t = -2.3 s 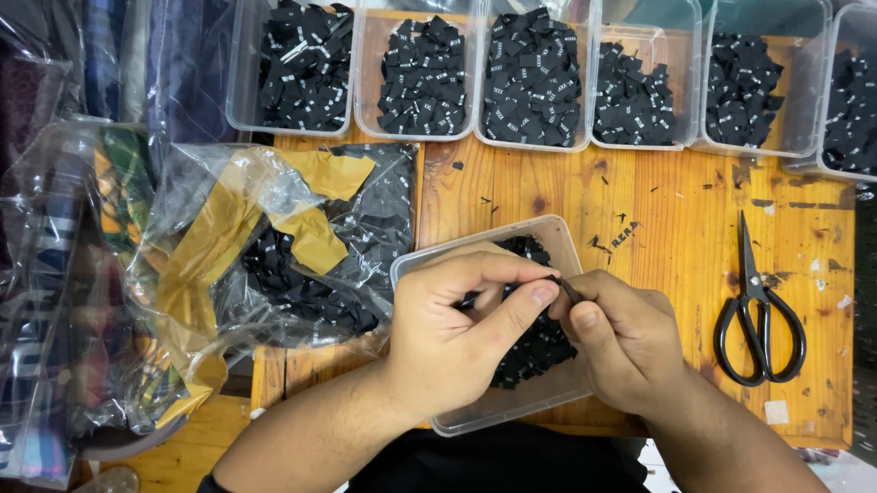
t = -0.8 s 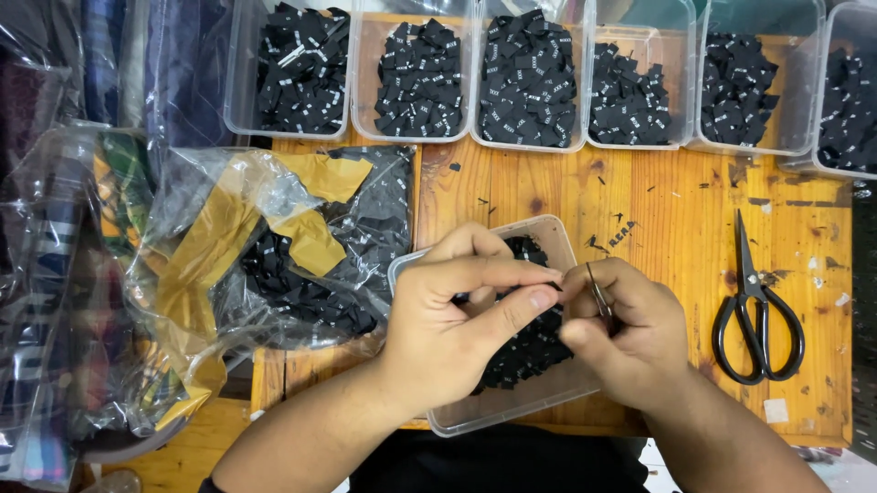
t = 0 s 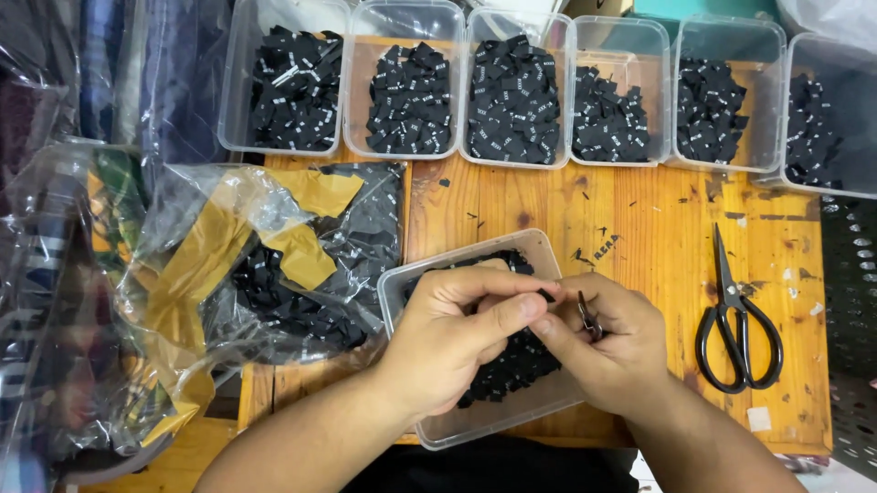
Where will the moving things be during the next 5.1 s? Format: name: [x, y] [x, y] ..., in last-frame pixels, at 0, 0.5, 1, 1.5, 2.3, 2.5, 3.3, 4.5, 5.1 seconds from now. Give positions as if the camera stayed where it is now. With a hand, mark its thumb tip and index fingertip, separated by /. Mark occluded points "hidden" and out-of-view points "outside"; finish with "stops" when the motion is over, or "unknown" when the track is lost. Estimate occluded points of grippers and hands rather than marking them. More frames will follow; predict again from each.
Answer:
small black thread snips: [589, 318] [589, 321] [597, 310] [599, 303] [605, 303] [581, 296] [554, 301] [552, 299] [598, 289]
small black fabric label: [547, 296] [538, 295] [535, 293] [551, 309] [552, 304] [536, 292] [533, 288] [533, 289] [358, 163]
left hand: [537, 301]/[551, 289] [534, 299]/[533, 287] [535, 304]/[526, 277] [541, 313]/[544, 305] [544, 311]/[550, 299] [532, 299]/[532, 290] [528, 295]/[526, 289] [529, 296]/[529, 287] [338, 166]/[351, 152]
right hand: [538, 320]/[542, 300] [533, 336]/[547, 303] [558, 313]/[560, 309] [561, 310]/[563, 307] [561, 307]/[562, 309] [593, 315]/[546, 299] [556, 317]/[533, 303] [558, 313]/[539, 307] [581, 305]/[563, 275]

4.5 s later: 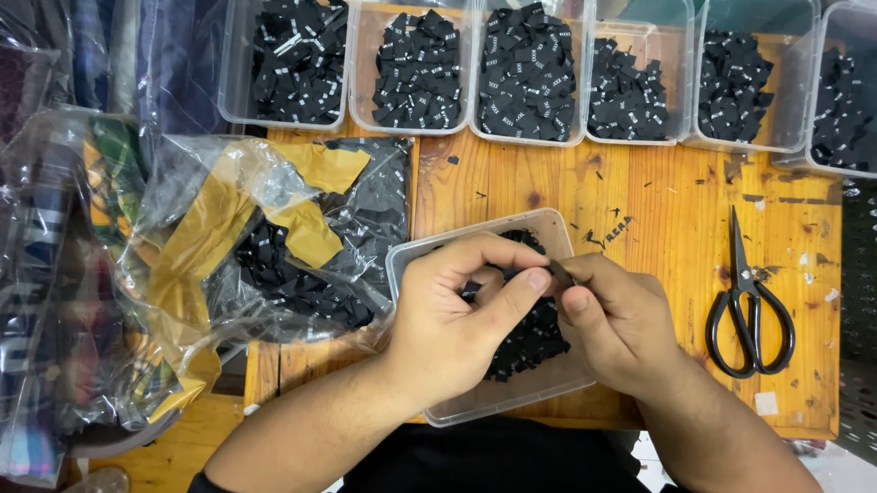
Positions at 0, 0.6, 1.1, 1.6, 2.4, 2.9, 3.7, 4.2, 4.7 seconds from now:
small black thread snips: [565, 279] [615, 270] [612, 279] [600, 301] [599, 298] [609, 290] [609, 288] [610, 284] [580, 286]
small black fabric label: [548, 268] [365, 133] hidden hidden hidden hidden hidden hidden hidden
left hand: [543, 276]/[544, 267] [343, 136]/[357, 122] [305, 129]/[305, 77] [422, 264]/[534, 200] [537, 271]/[540, 282] [527, 273]/[524, 258] [542, 287]/[547, 259] [536, 280]/[539, 288] [526, 275]/[521, 271]
right hand: [572, 295]/[551, 288] [596, 286]/[578, 255] [585, 294]/[571, 269] [549, 299]/[548, 282] [543, 282]/[553, 272] [561, 281]/[560, 262] [561, 286]/[563, 281] [561, 285]/[560, 278] [587, 304]/[545, 289]

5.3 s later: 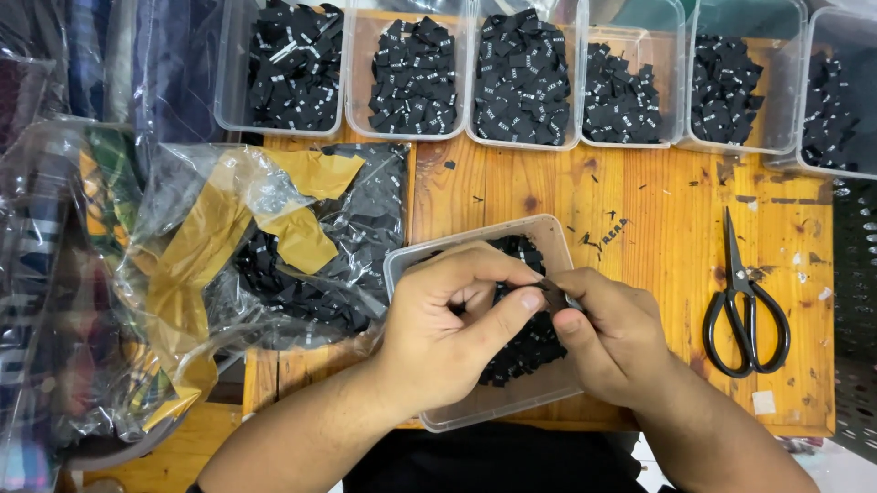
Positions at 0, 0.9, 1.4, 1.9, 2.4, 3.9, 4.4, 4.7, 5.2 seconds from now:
right hand: [562, 318]/[542, 297] [563, 311]/[542, 300] [561, 312]/[541, 297] [562, 310]/[542, 302] [564, 309]/[540, 298] [560, 311]/[539, 298] [559, 315]/[537, 298] [559, 313]/[536, 299] [574, 302]/[546, 306]

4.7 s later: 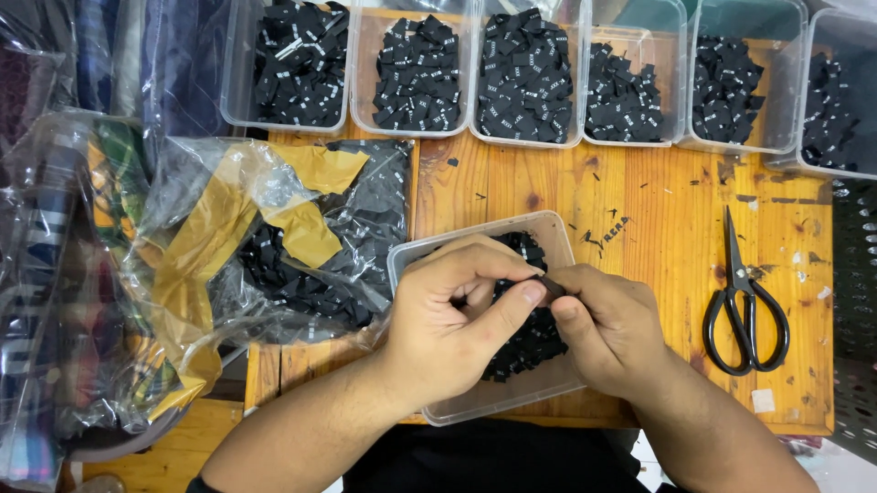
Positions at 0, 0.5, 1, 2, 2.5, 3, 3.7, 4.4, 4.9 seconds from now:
small black thread snips: [560, 292] [567, 279] [557, 289] [561, 294] [562, 293] [560, 292] [560, 292] [567, 284] [605, 285]
left hand: [536, 288]/[532, 280] [537, 289]/[532, 286] [532, 286]/[531, 289] [534, 289]/[532, 285] [528, 286]/[529, 282] [534, 287]/[536, 284] [532, 287]/[534, 280] [540, 291]/[544, 282] [530, 282]/[536, 245]
right hand: [561, 306]/[538, 293] [576, 295]/[548, 300] [564, 303]/[539, 296] [560, 308]/[539, 291] [563, 306]/[543, 293] [562, 307]/[542, 295] [562, 306]/[542, 293] [573, 300]/[551, 281] [575, 281]/[565, 259]

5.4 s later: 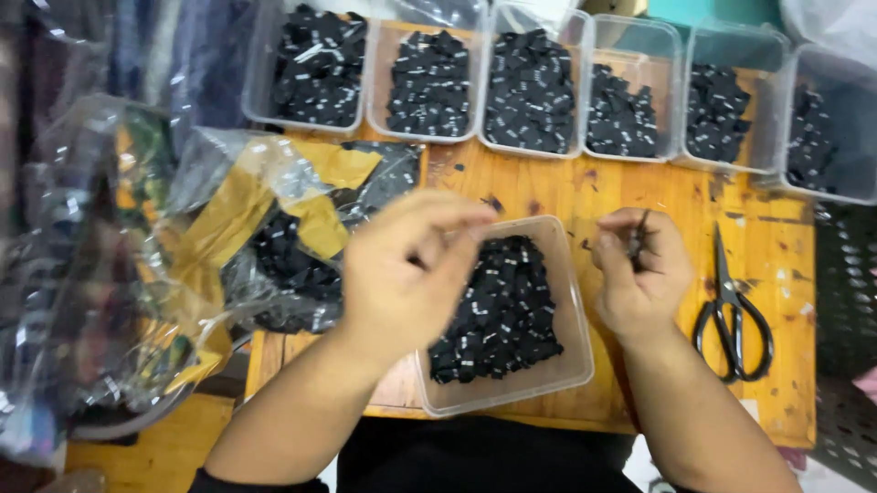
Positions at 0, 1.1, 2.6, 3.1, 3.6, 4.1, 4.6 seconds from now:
small black thread snips: [637, 242] [616, 252] [664, 150] [626, 165] [624, 195] [573, 222] [577, 216]
small black fabric label: hidden [365, 215] [611, 167] [585, 178] [568, 191] [517, 221] [522, 221]
left hand: [477, 229]/[489, 218] [335, 140]/[410, 98] [588, 193]/[620, 155] [592, 174]/[589, 165] [552, 202]/[570, 180] [518, 225]/[512, 195] [521, 220]/[521, 207]
right hand: [609, 230]/[608, 226] [586, 243]/[589, 228] [625, 180]/[621, 181] [591, 196]/[592, 204] [577, 212]/[582, 210] [528, 243]/[530, 232] [531, 235]/[539, 236]

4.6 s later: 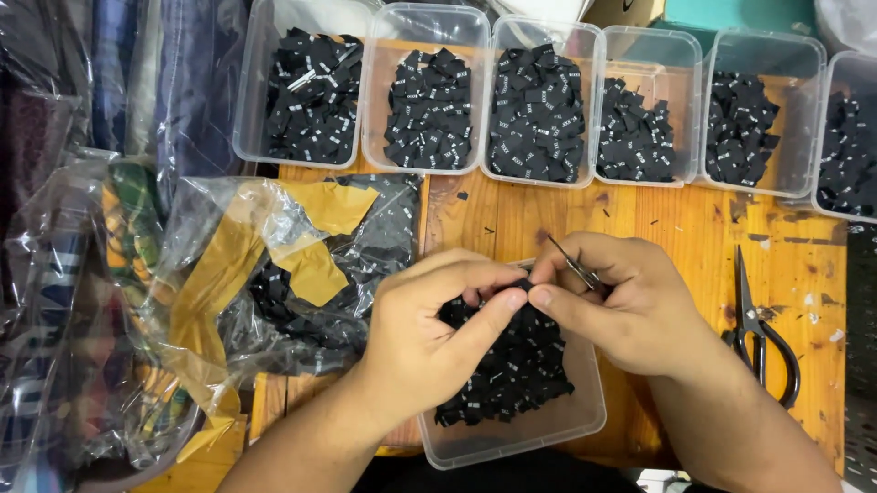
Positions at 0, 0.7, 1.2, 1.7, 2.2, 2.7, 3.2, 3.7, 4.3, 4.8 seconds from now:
small black thread snips: [584, 273] [566, 305] [572, 316] [570, 316] [569, 318] [570, 316] [570, 313] [569, 315] [595, 300] [625, 297]
small black fabric label: [523, 285] [518, 272] [537, 293] [537, 298] [537, 298] [538, 298] [537, 297] [537, 298] [525, 259] [542, 295]
left hand: [521, 294]/[521, 278] [503, 276]/[516, 270] [531, 296]/[540, 286] [534, 303]/[540, 293] [536, 302]/[543, 293] [535, 302]/[542, 293] [534, 302]/[545, 283] [536, 304]/[547, 288] [505, 291]/[529, 270] [530, 354]/[567, 289]
right hand: [535, 293]/[543, 293] [558, 325]/[540, 275] [565, 336]/[542, 293] [562, 336]/[544, 293] [561, 337]/[543, 299] [564, 331]/[538, 299] [564, 330]/[541, 296] [563, 332]/[543, 296] [588, 310]/[560, 281] [590, 319]/[572, 294]

